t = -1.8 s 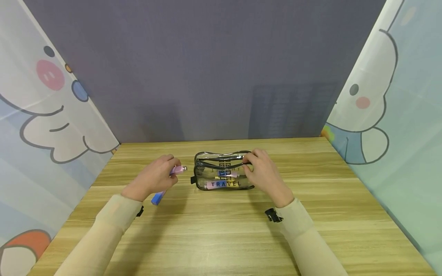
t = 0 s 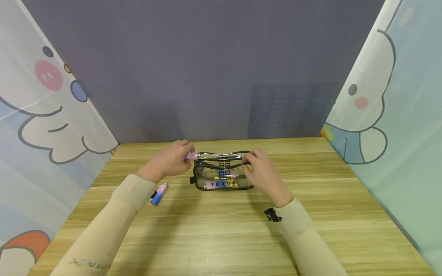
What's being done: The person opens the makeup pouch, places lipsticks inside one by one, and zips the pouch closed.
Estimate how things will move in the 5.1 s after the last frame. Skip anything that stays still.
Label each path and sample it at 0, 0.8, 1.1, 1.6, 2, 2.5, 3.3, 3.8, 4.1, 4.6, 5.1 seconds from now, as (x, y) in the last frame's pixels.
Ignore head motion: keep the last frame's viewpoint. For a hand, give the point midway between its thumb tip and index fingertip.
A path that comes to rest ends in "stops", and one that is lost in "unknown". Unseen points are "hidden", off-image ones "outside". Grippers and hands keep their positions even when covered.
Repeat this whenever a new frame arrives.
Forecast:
pink and blue lipstick: (189, 156) (198, 154) (202, 153) (210, 154) (214, 155) (219, 156) (223, 159) (224, 159) (225, 160) (223, 181) (223, 181)
left hand: (187, 160) (196, 158) (200, 157) (209, 157) (213, 158) (218, 160) (223, 163) (225, 163) (226, 164) (223, 166) (212, 167)

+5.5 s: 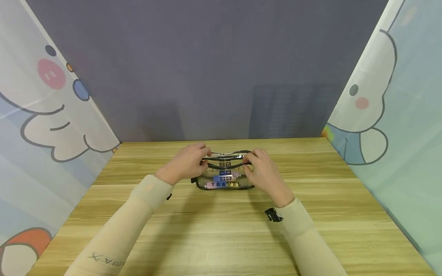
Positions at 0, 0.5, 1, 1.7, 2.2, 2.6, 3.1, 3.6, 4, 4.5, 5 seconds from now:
pink and blue lipstick: hidden (160, 195) (160, 195) (160, 195) (160, 195) (160, 194) (165, 188) (167, 188) (169, 187) (170, 187) (172, 185)
left hand: (206, 161) (193, 160) (178, 167) (167, 176) (163, 184) (159, 189) (161, 191) (163, 191) (166, 191) (167, 191) (169, 190)

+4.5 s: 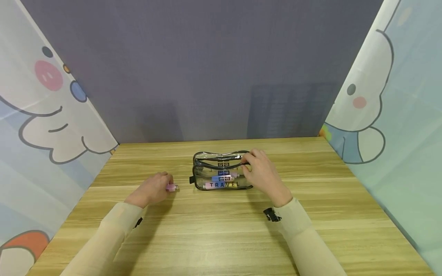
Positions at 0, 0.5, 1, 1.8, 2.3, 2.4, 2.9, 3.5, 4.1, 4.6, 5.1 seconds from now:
pink and blue lipstick: (168, 188) (170, 186) (172, 182) (171, 174) (174, 167) (173, 164) (176, 156) (188, 148) (200, 146) (209, 148) (217, 152)
left hand: (166, 192) (168, 190) (171, 187) (169, 180) (172, 171) (171, 168) (174, 159) (188, 151) (202, 151) (211, 153) (218, 156)

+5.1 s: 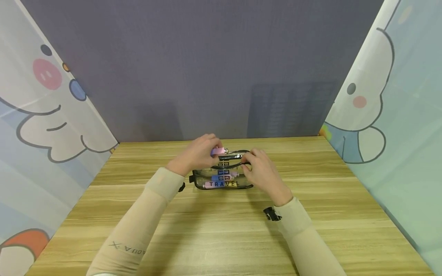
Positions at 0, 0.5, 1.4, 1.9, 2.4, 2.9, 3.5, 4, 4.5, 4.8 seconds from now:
pink and blue lipstick: (216, 152) (221, 155) (224, 159) (225, 160) (224, 173) hidden hidden hidden hidden hidden
left hand: (217, 156) (222, 160) (226, 162) (228, 162) (227, 163) (231, 169) (233, 170) (236, 168) (242, 166) (243, 166)
right hand: (243, 167) (243, 168) (242, 167) (242, 168) (242, 167) (243, 167) (244, 166) (256, 161) (259, 165) (258, 170)

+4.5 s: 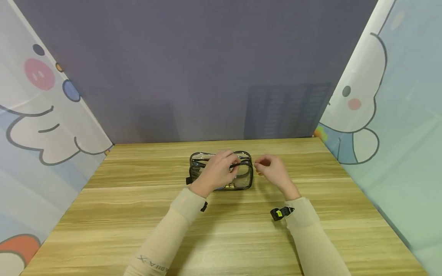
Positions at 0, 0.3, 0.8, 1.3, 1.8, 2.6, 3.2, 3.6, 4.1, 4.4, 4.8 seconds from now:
right hand: (256, 166) (255, 171) (255, 173) (253, 175) (253, 175) (254, 174) (254, 173) (255, 172) stops

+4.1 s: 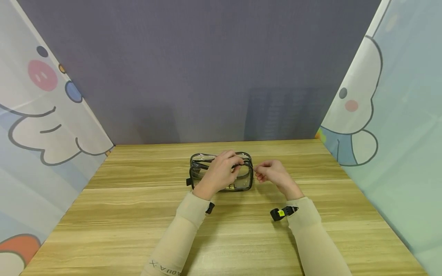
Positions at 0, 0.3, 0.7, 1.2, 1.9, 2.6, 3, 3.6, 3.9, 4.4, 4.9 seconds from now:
right hand: (256, 170) (256, 170) (255, 170) (255, 169) (255, 167) (254, 166) (254, 165) (254, 164) (253, 164) (251, 162) (250, 161)

